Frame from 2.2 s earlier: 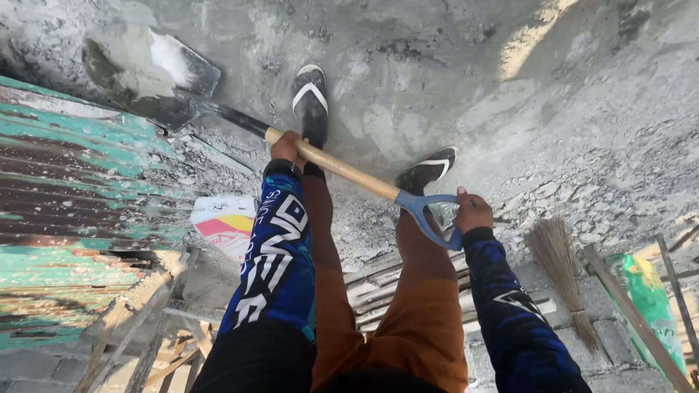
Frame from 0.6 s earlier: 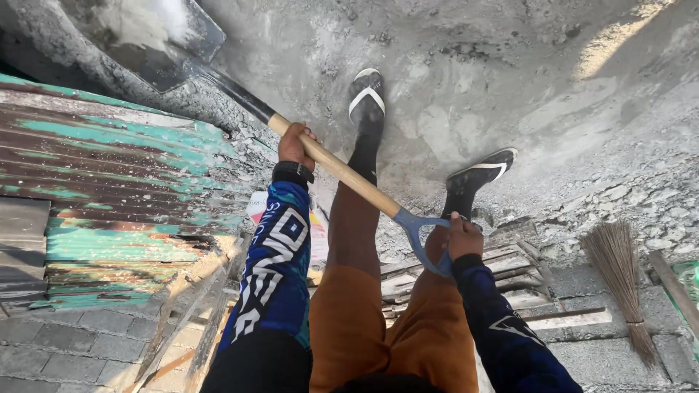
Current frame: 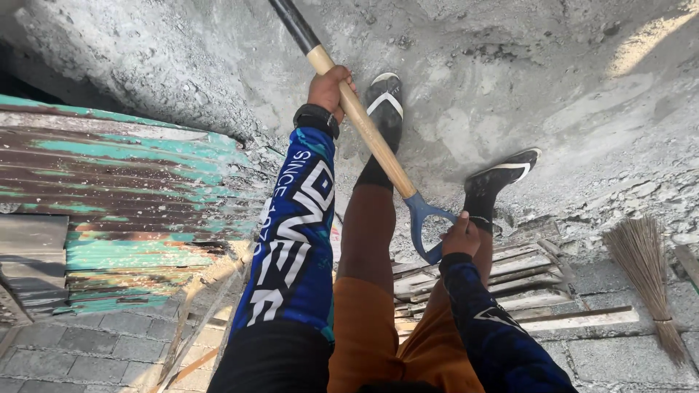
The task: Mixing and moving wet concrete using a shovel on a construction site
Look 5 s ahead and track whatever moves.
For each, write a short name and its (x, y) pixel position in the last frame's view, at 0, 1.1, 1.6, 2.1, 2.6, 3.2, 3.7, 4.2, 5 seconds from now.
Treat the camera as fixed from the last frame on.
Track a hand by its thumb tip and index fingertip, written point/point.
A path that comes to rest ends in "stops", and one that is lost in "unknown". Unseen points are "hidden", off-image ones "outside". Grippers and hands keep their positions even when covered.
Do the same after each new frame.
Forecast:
shovel with wooden shaft and blue D-handle: (330, 74) (449, 153) (330, 174) (268, 94) (277, 61) (335, 151) (447, 188) (467, 217) (524, 185)
left hand: (348, 71)/(346, 75) (493, 176)/(465, 155) (338, 155)/(332, 157) (283, 76)/(277, 83) (302, 59)/(294, 62) (387, 172)/(368, 154) (466, 181)/(460, 180) (482, 225)/(476, 213) (538, 164)/(534, 167)
right hand: (468, 212)/(451, 228) (482, 273)/(471, 272) (486, 244)/(482, 246) (431, 197)/(426, 208) (388, 234)/(400, 220) (435, 267)/(431, 266) (425, 314)/(410, 310) (382, 331)/(375, 324) (429, 338)/(419, 327)

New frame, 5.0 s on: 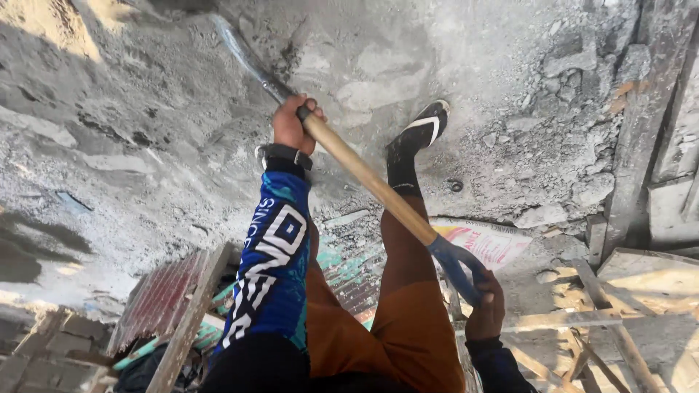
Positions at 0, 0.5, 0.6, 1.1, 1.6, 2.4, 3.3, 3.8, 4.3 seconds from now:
shovel with wooden shaft and blue D-handle: (310, 120) (456, 185) (447, 181) (403, 152) (335, 111) outside outside outside outside
left hand: (304, 96)/(303, 102) (473, 176)/(454, 172) (462, 167)/(447, 164) (409, 131)/(404, 136) (333, 89)/(332, 97) outside outside outside outside
right hand: (491, 296)/(480, 289) (484, 366)/(499, 361) (469, 360)/(490, 352) (547, 313)/(530, 313) (593, 292)/(589, 274) (600, 127)/(551, 154) unknown

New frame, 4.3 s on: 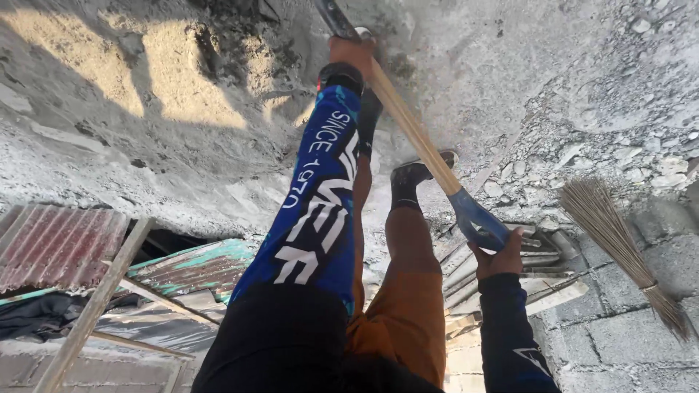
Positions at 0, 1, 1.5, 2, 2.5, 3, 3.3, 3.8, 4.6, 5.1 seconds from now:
shovel with wooden shaft and blue D-handle: (365, 63) (443, 64) (342, 10) (289, 108) (265, 274) (238, 293) (219, 278) (227, 206) outside (288, 22)
left hand: (372, 37)/(346, 41) (459, 38)/(431, 34) outside (314, 108)/(291, 83) (258, 220)/(256, 229) (225, 226)/(224, 238) (202, 175)/(200, 185) (229, 162)/(226, 170) outside outside/(255, 1)
right hand: (514, 225)/(495, 229) (492, 278)/(466, 266) (521, 205)/(496, 199) (528, 264)/(526, 254) (517, 374)/(523, 367) (523, 380)/(537, 374) (493, 362)/(504, 347) (477, 296)/(484, 270) (499, 254)/(481, 245) (486, 203)/(455, 190)

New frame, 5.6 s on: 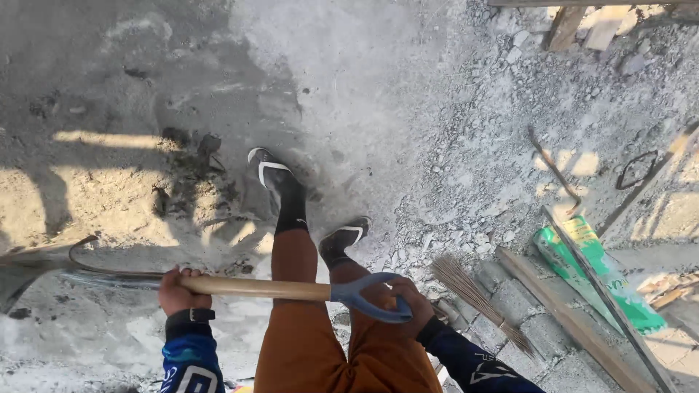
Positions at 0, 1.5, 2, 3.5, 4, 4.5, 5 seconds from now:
shovel with wooden shaft and blue D-handle: (197, 284) (328, 191) (240, 248) (237, 154) (316, 52) (201, 95) (214, 138)
left hand: (179, 267)/(177, 274) (332, 178)/(315, 182) (224, 232)/(229, 239) (214, 134)/(226, 143) (319, 41)/(307, 45) (200, 77)/(203, 82) (200, 114)/(211, 123)
right hand: (386, 306)/(390, 295) (426, 312)/(428, 305) (412, 280)/(413, 276) (451, 201)/(458, 177) (490, 204)/(486, 188) (423, 146)/(420, 124) (432, 123)/(432, 106)

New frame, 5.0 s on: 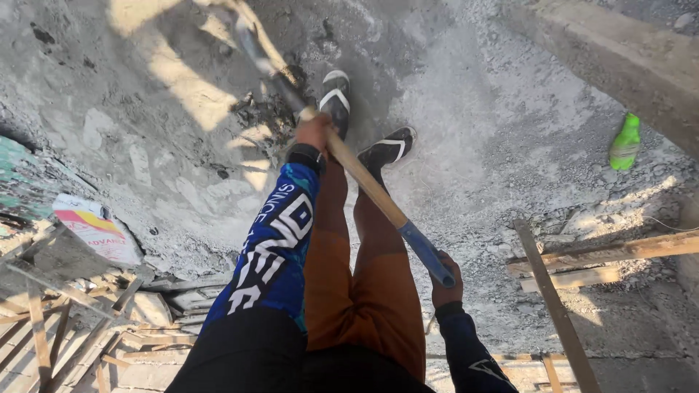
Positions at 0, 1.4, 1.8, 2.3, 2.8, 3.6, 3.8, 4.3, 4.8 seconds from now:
shovel with wooden shaft and blue D-handle: (323, 131) (295, 56) (417, 38) outside (240, 54) outside outside outside outside
left hand: (334, 112)/(330, 117) (301, 32)/(301, 36) (427, 30)/(411, 31) outside (261, 54)/(257, 47) outside outside outside outside
right hand: (429, 265)/(439, 259) (433, 219)/(456, 210) (400, 241)/(416, 242) (402, 188)/(417, 186) (401, 207)/(418, 205) (429, 216)/(434, 213) (424, 203)/(431, 203) (440, 131)/(445, 109) (411, 73)/(424, 74)

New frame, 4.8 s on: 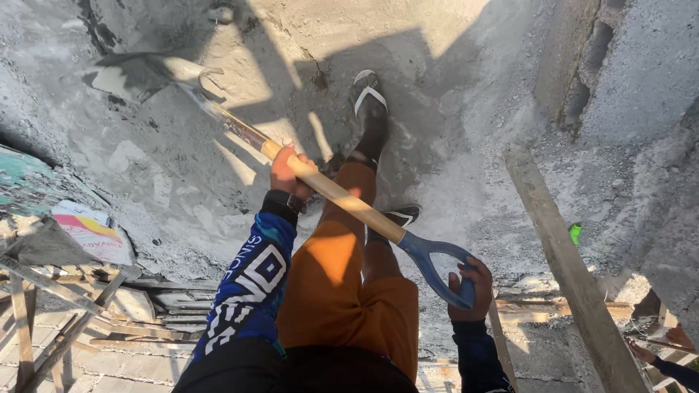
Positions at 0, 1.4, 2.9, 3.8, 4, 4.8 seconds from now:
shovel with wooden shaft and blue D-handle: (288, 162) (341, 55) outside (322, 64) outside (453, 29)
left hand: (291, 145)/(293, 152) (348, 39)/(352, 53) outside (327, 43)/(328, 46) outside (465, 7)/(451, 36)
right hand: (454, 275)/(461, 275) (507, 190)/(521, 187) (523, 57)/(533, 61) outside/(668, 12) outside outside

